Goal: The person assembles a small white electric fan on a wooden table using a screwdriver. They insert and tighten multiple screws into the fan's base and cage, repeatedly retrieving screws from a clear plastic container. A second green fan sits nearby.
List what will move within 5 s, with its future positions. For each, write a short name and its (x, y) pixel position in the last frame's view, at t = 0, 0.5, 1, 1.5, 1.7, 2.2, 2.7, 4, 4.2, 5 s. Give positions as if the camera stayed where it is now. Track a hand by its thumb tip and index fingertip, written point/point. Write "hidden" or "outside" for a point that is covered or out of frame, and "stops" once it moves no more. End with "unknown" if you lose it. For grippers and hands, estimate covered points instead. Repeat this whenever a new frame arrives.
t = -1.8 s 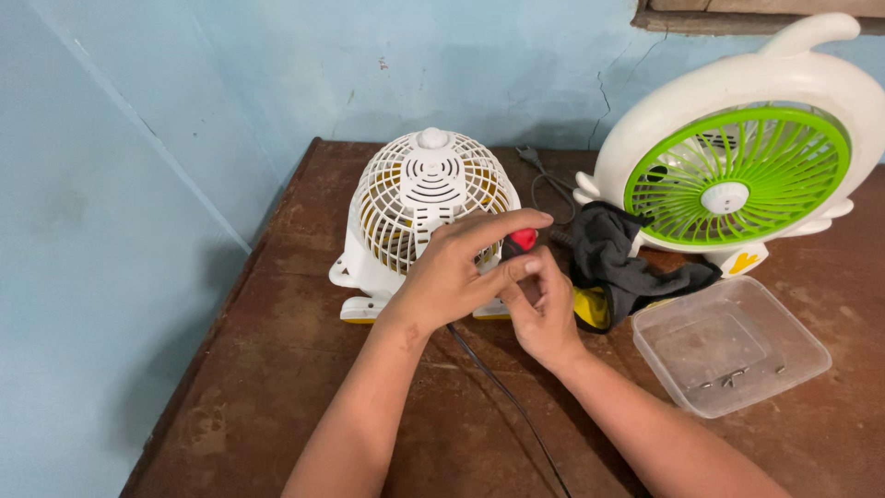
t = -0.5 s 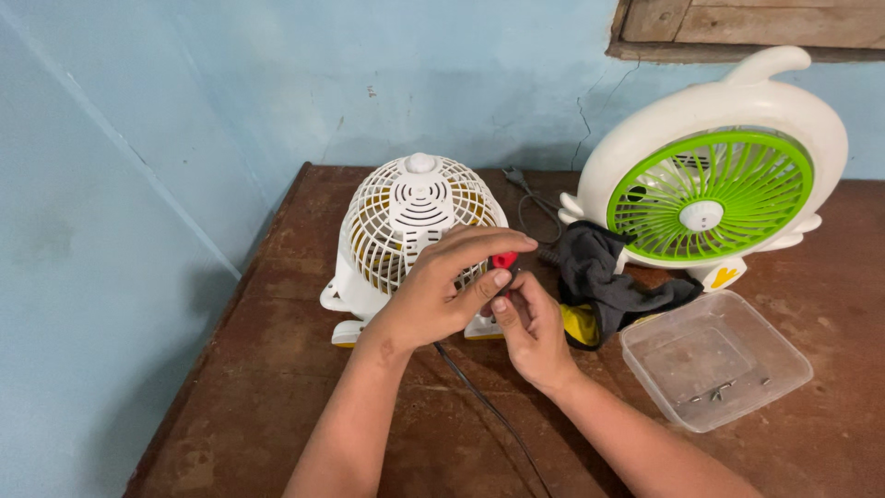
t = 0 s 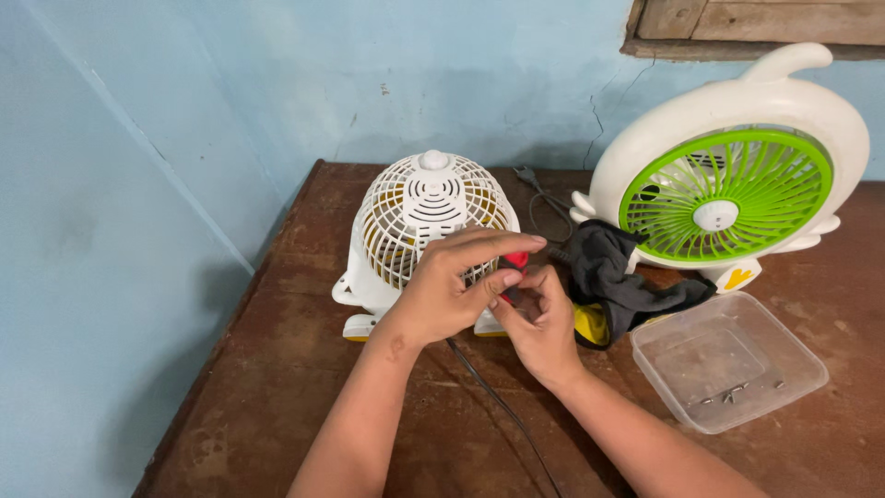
left hand: (522, 278)/(534, 242) (512, 274)/(518, 232) (504, 262)/(520, 235) (526, 281)/(533, 235) (511, 272)/(509, 230) (509, 271)/(522, 228) (516, 279)/(517, 237) (503, 274)/(518, 231) (528, 288)/(529, 241) (536, 279)/(516, 243)
right hand: (495, 299)/(514, 290) (500, 298)/(502, 285) (512, 292)/(498, 270) (510, 298)/(500, 284) (512, 298)/(500, 288) (505, 303)/(504, 283) (513, 301)/(508, 283) (503, 299)/(500, 295) (502, 301)/(513, 292) (513, 298)/(505, 296)

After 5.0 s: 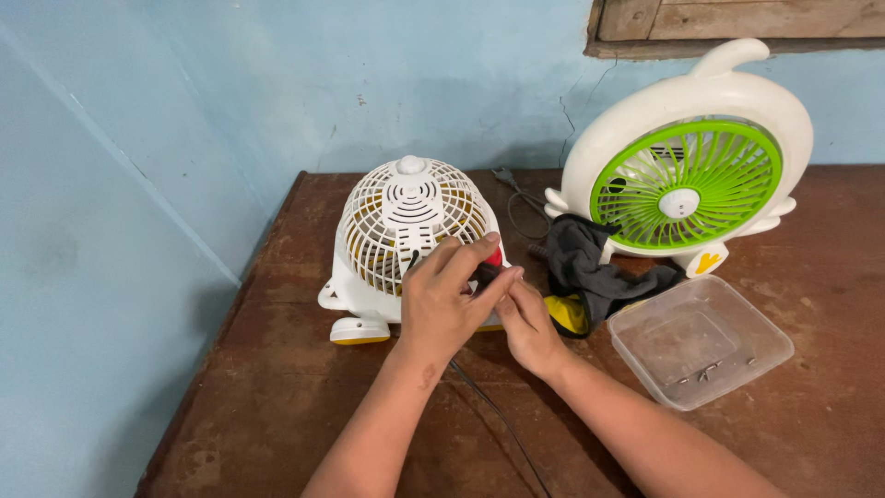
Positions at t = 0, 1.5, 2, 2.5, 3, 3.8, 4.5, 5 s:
left hand: (514, 270)/(492, 236) (505, 261)/(490, 231) (491, 265)/(491, 232) (512, 277)/(506, 228) (508, 279)/(511, 232) (508, 278)/(503, 233) (506, 278)/(494, 222) (497, 267)/(502, 233)

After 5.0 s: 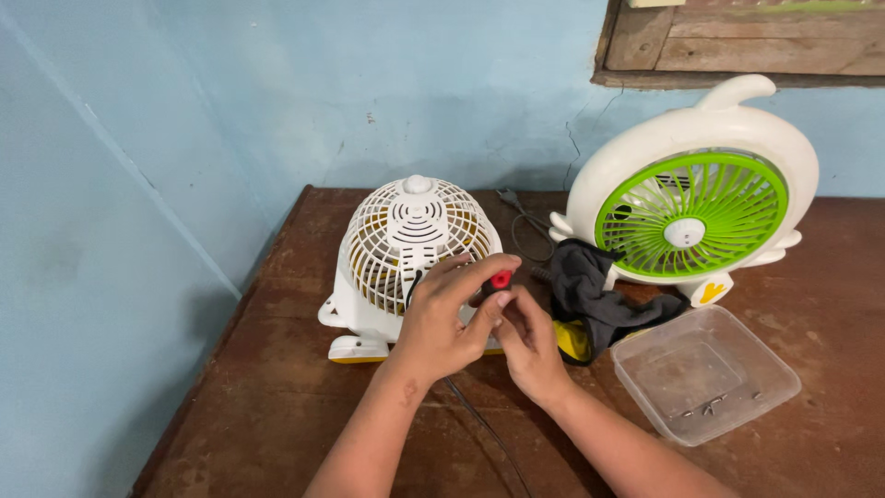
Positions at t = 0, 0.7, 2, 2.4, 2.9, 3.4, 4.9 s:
right hand: (494, 316)/(493, 311) (488, 315)/(494, 316) (488, 311)/(499, 290) (491, 317)/(483, 296) (496, 313)/(503, 280) (487, 320)/(484, 301) (490, 321)/(493, 283)

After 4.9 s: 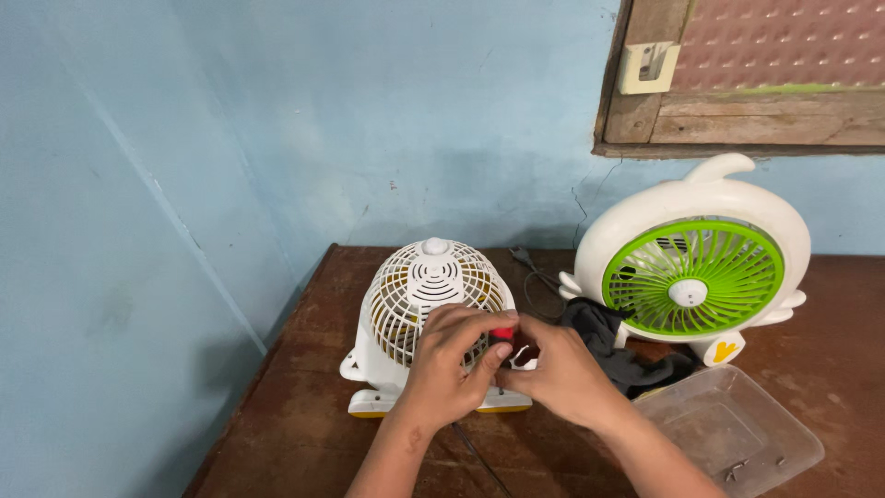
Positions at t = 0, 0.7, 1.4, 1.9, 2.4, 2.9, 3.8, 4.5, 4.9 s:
red and black screwdriver: (502, 343) (501, 345) (502, 343) (518, 342) (519, 331) (535, 328) (464, 373) (430, 391) (441, 379)
small white and yellow fan: (434, 317) (434, 317) (434, 317) (434, 317) (432, 322) (457, 346) (457, 340) (453, 349) (453, 349)
left hand: (510, 345)/(512, 317) (512, 345)/(509, 323) (514, 353)/(511, 322) (479, 361)/(467, 329) (437, 380)/(435, 352) (405, 383)/(412, 356) (464, 462)/(435, 421) (422, 415)/(403, 378) (459, 379)/(461, 352)
right hand: (500, 373)/(502, 336) (505, 378)/(500, 347) (498, 371)/(498, 351) (492, 357)/(514, 330) (507, 349)/(509, 318) (528, 336)/(536, 284) (459, 396)/(458, 338) (426, 416)/(448, 388) (436, 412)/(450, 374)

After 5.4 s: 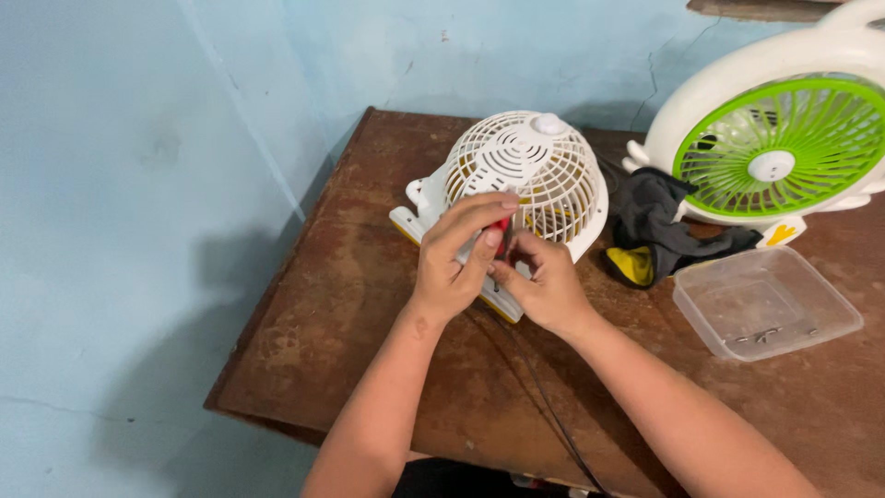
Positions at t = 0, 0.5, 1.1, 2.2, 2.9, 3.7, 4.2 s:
red and black screwdriver: (499, 241) (498, 238) (497, 240) (469, 215) (440, 206) (445, 205) (452, 204)
small white and yellow fan: (514, 202) (514, 202) (514, 202) (520, 189) stops
left hand: (499, 229)/(509, 206) (497, 233)/(502, 200) (513, 252)/(503, 207) (475, 208)/(485, 178) (431, 195)/(448, 169) (447, 192)/(458, 170) (437, 197)/(445, 156)
right hand: (493, 266)/(501, 259) (497, 266)/(494, 249) (490, 265)/(509, 263) (476, 300)/(469, 261) (448, 239)/(446, 225) (442, 239)/(461, 227) (447, 235)/(464, 226)

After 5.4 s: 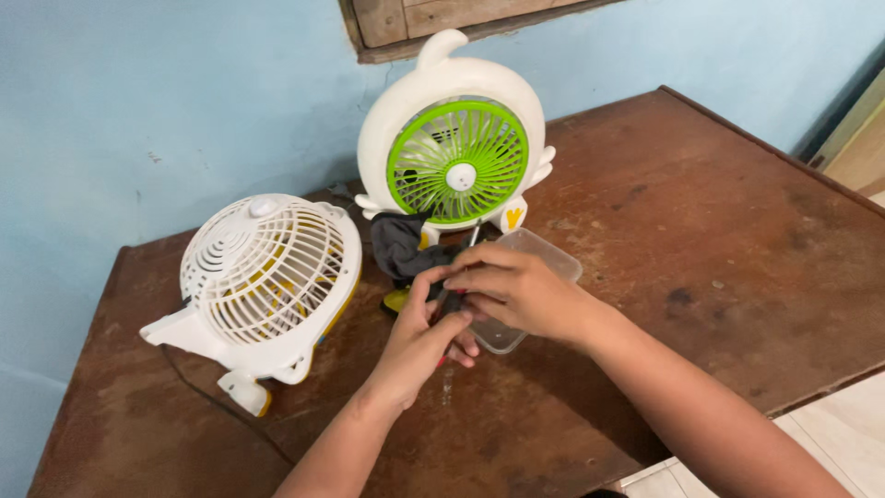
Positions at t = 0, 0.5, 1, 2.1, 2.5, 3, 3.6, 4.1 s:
red and black screwdriver: (454, 304) (465, 316) (490, 307) (468, 293) (461, 287) (404, 305) (391, 327) (397, 321)
clear plastic container: (523, 286) (512, 289) (550, 290) (546, 294) (546, 293) (534, 302) stops
small metal screw: hidden hidden hidden hidden (503, 336) (510, 287) (452, 284) (461, 282)
left hand: (467, 310)/(459, 272) (495, 352)/(471, 290) (498, 324)/(496, 283) (479, 305)/(470, 278) (475, 295)/(468, 267) (419, 312)/(418, 281) (397, 333)/(400, 308) (400, 333)/(404, 307)
right hand: (471, 309)/(450, 285) (558, 299)/(538, 291) (538, 341)/(523, 320) (516, 338)/(500, 309) (512, 338)/(510, 332) (513, 295)/(512, 286) (466, 288)/(454, 284) (473, 281)/(464, 275)

